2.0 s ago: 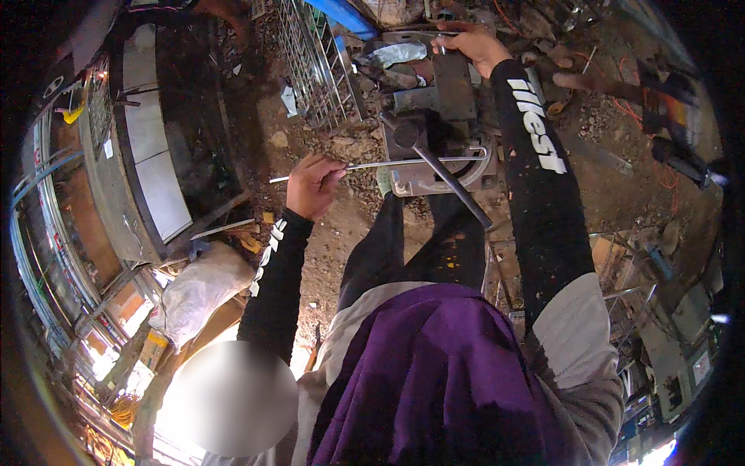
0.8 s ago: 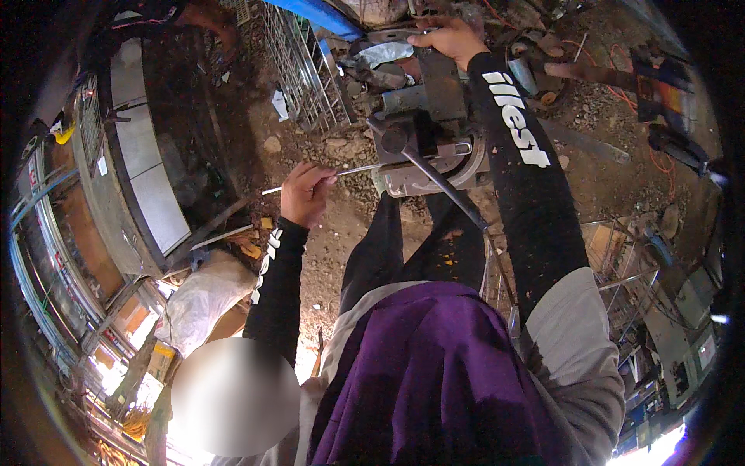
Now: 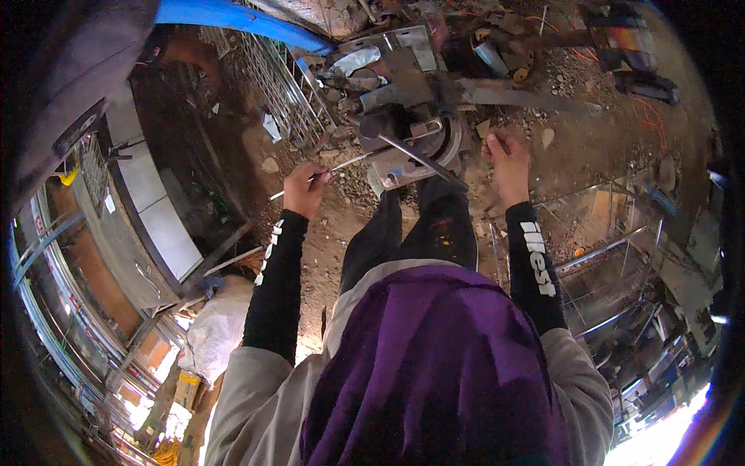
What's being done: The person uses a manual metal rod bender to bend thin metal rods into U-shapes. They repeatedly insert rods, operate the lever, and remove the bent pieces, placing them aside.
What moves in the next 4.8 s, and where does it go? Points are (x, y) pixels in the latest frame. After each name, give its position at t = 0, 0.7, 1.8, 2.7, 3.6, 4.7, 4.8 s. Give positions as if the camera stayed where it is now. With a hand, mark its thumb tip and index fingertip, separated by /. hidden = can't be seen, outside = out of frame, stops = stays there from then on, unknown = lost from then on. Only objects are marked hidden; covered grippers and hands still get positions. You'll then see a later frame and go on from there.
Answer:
thin metal rod with hooked end: (359, 158) (371, 137) (365, 134) (355, 141) (350, 157) (353, 157) (346, 160)
left hand: (327, 175)/(322, 172) (335, 155)/(330, 150) (328, 152)/(324, 143) (312, 164)/(308, 161) (311, 178)/(305, 175) (328, 173)/(323, 169) (340, 168)/(335, 161)
right hand: (490, 136)/(487, 133) (457, 183)/(469, 165) (450, 198)/(457, 192) (441, 165)/(439, 162) (424, 140)/(422, 141) (425, 140)/(423, 144) (426, 136)/(428, 141)

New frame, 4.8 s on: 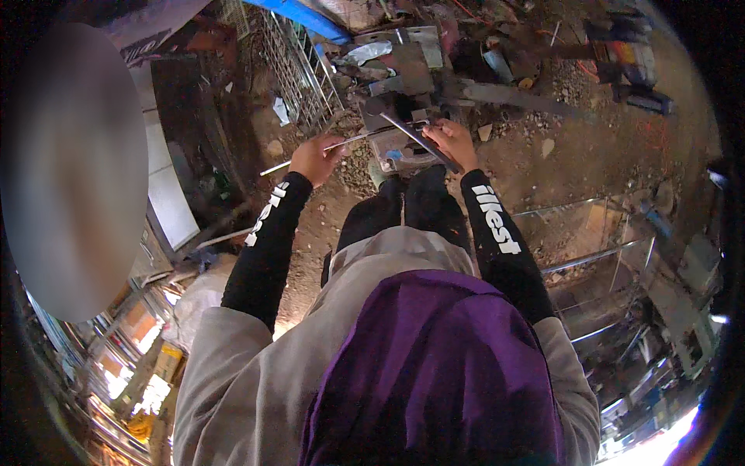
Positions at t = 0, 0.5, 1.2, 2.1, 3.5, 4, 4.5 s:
thin metal rod with hooked end: (349, 141) (347, 144) (350, 145) (344, 143) (425, 123) (495, 268) (501, 356)
left hand: (343, 148)/(340, 142) (345, 146)/(338, 143) (341, 149)/(336, 146) (338, 148)/(333, 144) (406, 175)/(408, 160) (367, 210)/(374, 205) (414, 316)/(420, 317)
right hand: (425, 126)/(427, 131) (428, 131)/(429, 134) (422, 131)/(421, 133) (448, 141)/(447, 143) (410, 156)/(407, 150) (461, 258)/(473, 247) (478, 357)/(487, 346)

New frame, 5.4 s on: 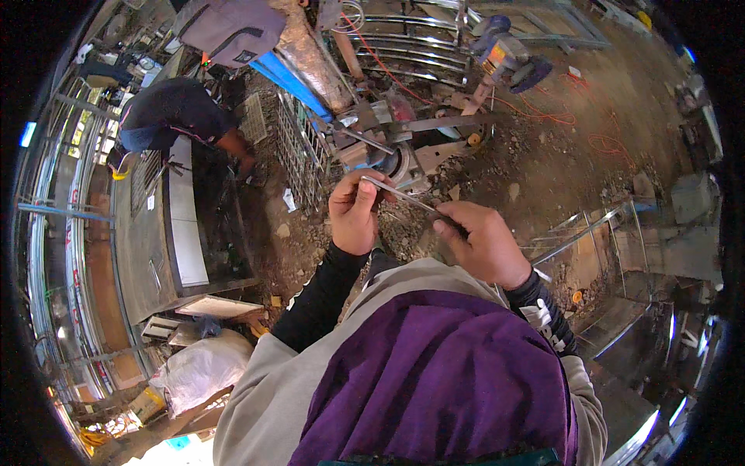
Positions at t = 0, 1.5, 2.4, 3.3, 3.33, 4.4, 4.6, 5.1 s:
thin metal rod with hooked end: (428, 209) (529, 173) (445, 208) (415, 189) (415, 189) (532, 241) (539, 249) (534, 249)
left hand: (366, 182)/(380, 178) (397, 179)/(404, 179) (439, 205)/(423, 202) (350, 206)/(363, 216) (351, 207)/(364, 216) (499, 190)/(503, 213) (512, 194)/(519, 219) (503, 204)/(508, 220)
right hand: (440, 227)/(440, 212) (490, 202)/(481, 191) (445, 204)/(437, 214) (463, 225)/(467, 225) (465, 226)/(468, 225) (566, 295)/(573, 293) (566, 307)/(579, 302) (566, 303)/(579, 299)

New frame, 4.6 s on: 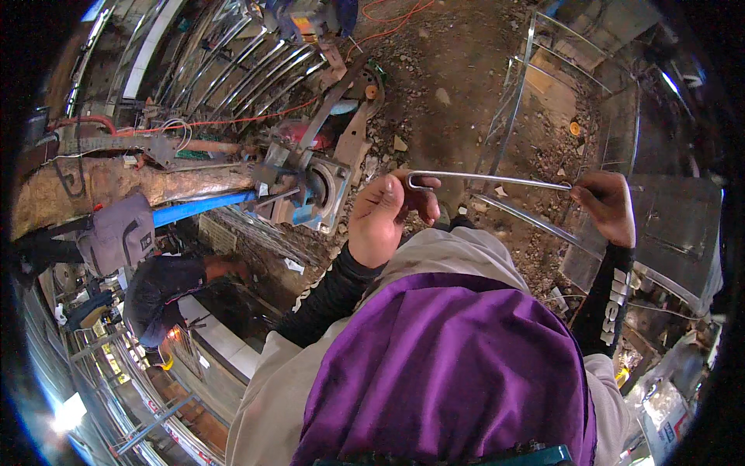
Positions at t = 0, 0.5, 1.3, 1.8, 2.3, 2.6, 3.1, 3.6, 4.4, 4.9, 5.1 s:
thin metal rod with hooked end: (491, 178) (485, 183) (458, 180) (368, 190) (318, 186) (309, 182) (308, 179) stops
left hand: (393, 179)/(432, 184) (393, 199)/(423, 195) (372, 189)/(385, 198) (323, 251)/(335, 257) (300, 225)/(308, 229) (300, 221)/(307, 226) (299, 223)/(307, 224) (300, 220)/(309, 222) (302, 221)/(295, 220) stops
right hand: (574, 195)/(585, 178) (572, 191)/(582, 176) (532, 186)/(542, 184) (384, 173)/(385, 164) (335, 153)/(339, 145) (320, 146)/(323, 138) (314, 146)/(318, 139) (314, 141)/(319, 133) stops

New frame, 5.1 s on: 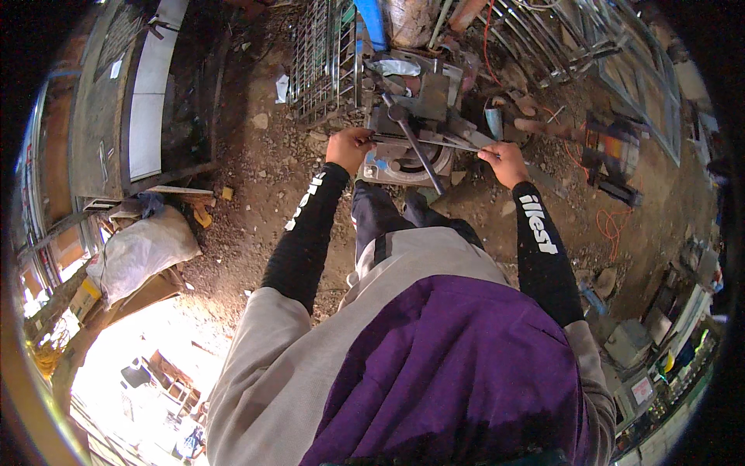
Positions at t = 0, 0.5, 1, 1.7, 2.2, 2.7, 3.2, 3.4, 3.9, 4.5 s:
thin metal rod with hooked end: (433, 141) (434, 142) (433, 143) (434, 146) (434, 147) (436, 147) (435, 147) (435, 148) (434, 149) (441, 154)
dark steel lever handle: (417, 146) (417, 146) (417, 146) (417, 146) (417, 146) (417, 146) (417, 154) (406, 155) (355, 126) (353, 117)
left hand: (372, 147)/(367, 133) (370, 148)/(370, 134) (370, 152)/(371, 134) (369, 153)/(370, 136) (369, 155)/(371, 137) (374, 161)/(367, 146) (444, 183)/(444, 178) (422, 186)/(419, 190) (326, 122)/(321, 120) (303, 95)/(326, 103)
right hand: (480, 152)/(483, 150) (481, 153)/(486, 151) (481, 155)/(487, 153) (483, 157)/(489, 156) (483, 159)/(488, 157) (484, 159)/(490, 157) (484, 160)/(491, 157) (485, 162)/(491, 158) (483, 162)/(489, 160) (482, 165)/(488, 165)

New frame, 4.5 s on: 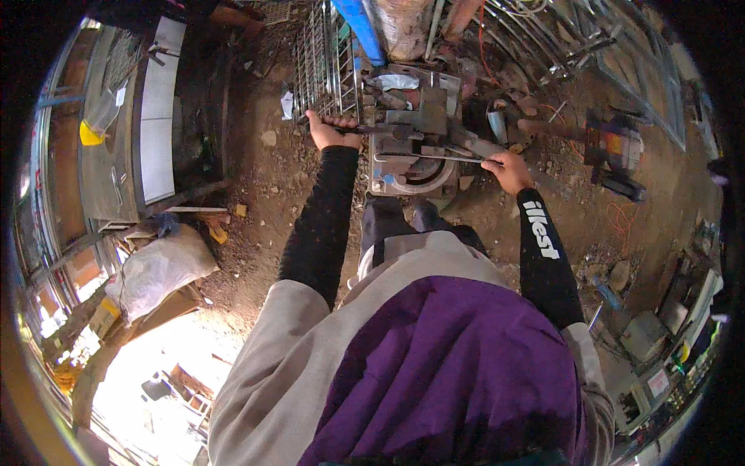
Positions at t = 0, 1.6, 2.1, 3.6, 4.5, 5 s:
dark steel lever handle: (355, 129) (358, 132) (353, 128) (365, 121) (367, 119) (368, 116)
left hand: (306, 112)/(328, 118) (336, 118)/(338, 123) (333, 117)/(332, 123) (336, 113)/(336, 113) stops
right hand: (483, 164)/(488, 164) (523, 193)/(537, 171) (519, 182)/(529, 164) (490, 203)/(495, 183) (489, 211)/(490, 204) (486, 210)/(488, 200)

